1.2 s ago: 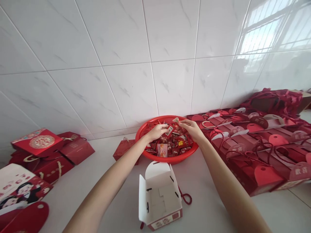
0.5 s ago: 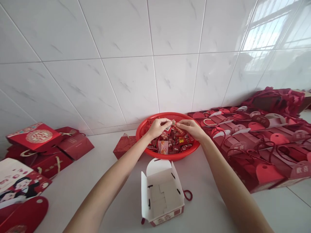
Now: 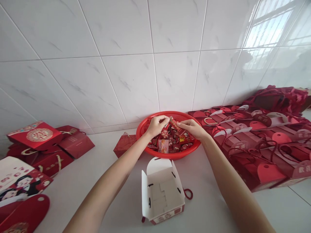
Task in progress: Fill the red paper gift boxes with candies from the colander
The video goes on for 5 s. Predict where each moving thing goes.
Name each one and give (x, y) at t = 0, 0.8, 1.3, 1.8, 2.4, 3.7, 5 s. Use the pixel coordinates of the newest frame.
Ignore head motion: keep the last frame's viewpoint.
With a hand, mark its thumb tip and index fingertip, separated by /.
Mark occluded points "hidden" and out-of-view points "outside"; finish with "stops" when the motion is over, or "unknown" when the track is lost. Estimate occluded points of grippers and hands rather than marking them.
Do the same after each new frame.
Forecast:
handful of red wrapped candies: (174, 124) (177, 120) (185, 120) (186, 118) (188, 119) (190, 118) (191, 118)
left hand: (171, 118)/(171, 122) (171, 123)/(172, 115) (178, 119)/(180, 114) (175, 140)/(178, 133) (175, 120)/(171, 125) (174, 132)/(173, 134) (182, 146)/(184, 142)
right hand: (176, 123)/(176, 131) (179, 122)/(181, 122) (181, 118)/(184, 118) (185, 116)/(190, 116) (184, 116)/(188, 117) (189, 113)/(193, 114) (189, 113)/(193, 115)

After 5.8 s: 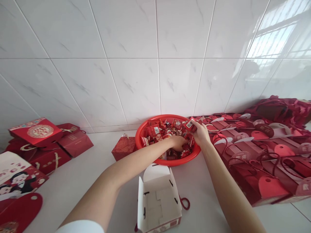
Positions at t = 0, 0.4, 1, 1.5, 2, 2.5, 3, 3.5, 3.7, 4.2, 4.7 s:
left hand: (181, 150)/(186, 149) (180, 152)/(187, 150) (175, 137)/(180, 129) (168, 130)/(172, 128) (164, 140)/(172, 139) (176, 157)/(178, 154) (166, 140)/(173, 140) (180, 151)/(183, 148) (178, 156)/(188, 152) (181, 149)/(179, 149) (176, 135)/(178, 137)
right hand: (190, 119)/(193, 121) (189, 119)/(192, 121) (189, 118)/(193, 121) (186, 120)/(188, 121) stops

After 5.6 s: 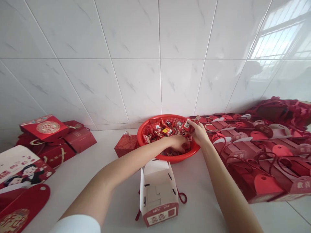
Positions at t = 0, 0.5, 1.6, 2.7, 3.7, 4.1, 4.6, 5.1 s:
red gift box with white characters and red cord handles: (159, 194) (159, 194) (162, 199) (163, 203) (166, 198) (166, 200) (168, 201) (180, 203)
handful of red wrapped candies: (190, 125) (190, 124) (151, 211) hidden hidden hidden hidden hidden
left hand: (184, 152)/(189, 151) (178, 137)/(182, 134) (139, 190)/(146, 181) (160, 209)/(164, 182) (160, 202)/(150, 194) (164, 204)/(163, 176) (145, 199)/(163, 162) outside/(184, 203)
right hand: (187, 119)/(188, 120) (187, 118)/(189, 119) (147, 185)/(154, 183) outside/(171, 213) (169, 192)/(181, 195) (182, 193)/(184, 192) (167, 199)/(174, 188) (193, 198)/(196, 202)

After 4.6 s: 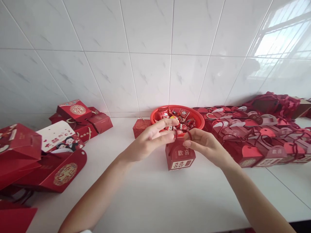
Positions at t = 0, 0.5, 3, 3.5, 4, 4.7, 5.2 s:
red gift box with white characters and red cord handles: (180, 154) (188, 158) hidden hidden hidden hidden hidden
red gift box with gold emblem and gold cord handles: (74, 111) (74, 111) (74, 111) (109, 103) (145, 94) (180, 156) (177, 155)
left hand: (175, 134)/(181, 123) (186, 159)/(195, 141) (104, 106)/(87, 93) unknown
right hand: (183, 143)/(186, 143) (199, 143)/(201, 148) unknown

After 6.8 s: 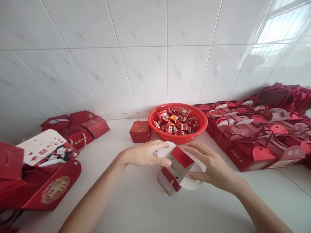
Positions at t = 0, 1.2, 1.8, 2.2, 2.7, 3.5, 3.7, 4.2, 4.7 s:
red gift box with gold emblem and gold cord handles: (178, 168) (179, 160) (181, 147) stops
handful of red wrapped candies: hidden hidden hidden (176, 113) (174, 113) (177, 106) (177, 105) (176, 109) (176, 106)
left hand: (171, 164)/(171, 145) (168, 173)/(174, 140) (167, 119)/(169, 118) (167, 119)/(170, 117) (171, 114)/(174, 111) (173, 114)/(175, 113) (172, 111)/(174, 109) (166, 110)/(173, 108) (172, 110)/(173, 103)
right hand: (186, 172)/(181, 147) (191, 160)/(190, 150) unknown

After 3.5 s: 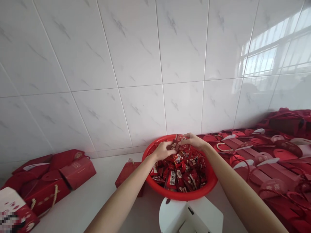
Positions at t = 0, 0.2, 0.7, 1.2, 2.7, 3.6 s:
handful of red wrapped candies: (179, 142) (178, 140) (177, 146) (177, 141) (186, 131) (186, 133)
left hand: (175, 152)/(177, 149) (174, 147)/(176, 145) (166, 146)/(174, 143) (173, 147)/(174, 137) (183, 155)/(180, 159) (188, 165)/(193, 162)
right hand: (177, 144)/(178, 144) (177, 139)/(178, 141) (180, 145)/(178, 143) (177, 142)/(176, 138) (181, 132)/(184, 131) (182, 132)/(183, 131)

